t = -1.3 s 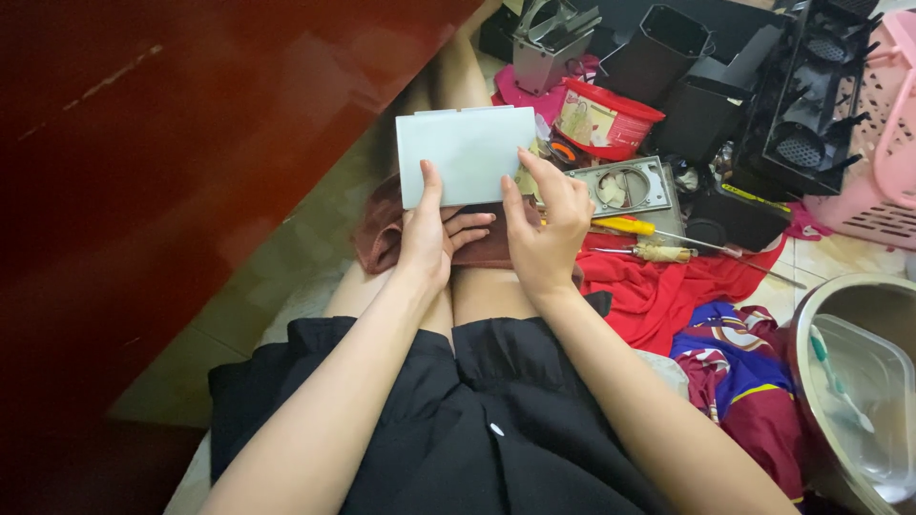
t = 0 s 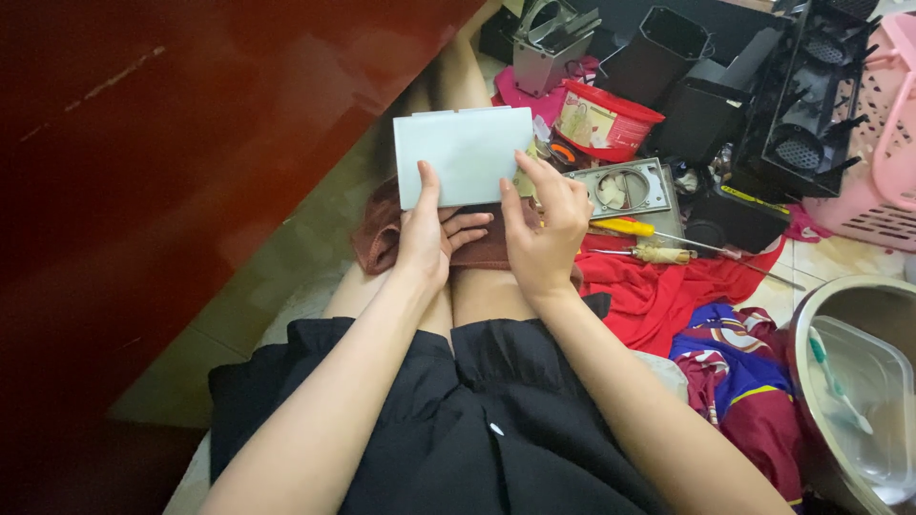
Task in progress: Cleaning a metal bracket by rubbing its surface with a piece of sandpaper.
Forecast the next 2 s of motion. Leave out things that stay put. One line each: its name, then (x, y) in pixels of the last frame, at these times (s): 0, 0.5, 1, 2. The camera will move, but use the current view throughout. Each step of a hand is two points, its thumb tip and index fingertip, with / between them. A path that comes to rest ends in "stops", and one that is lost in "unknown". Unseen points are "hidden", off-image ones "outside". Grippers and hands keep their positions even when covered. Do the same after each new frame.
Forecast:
yellowish sandpaper piece: (527, 172) (522, 164) (474, 175) (451, 155)
left hand: (419, 159)/(461, 192) (416, 160)/(456, 195) (425, 159)/(453, 191) (427, 147)/(455, 168)
right hand: (501, 178)/(516, 152) (494, 182)/(504, 155) (454, 201)/(448, 182) (443, 208)/(445, 159)

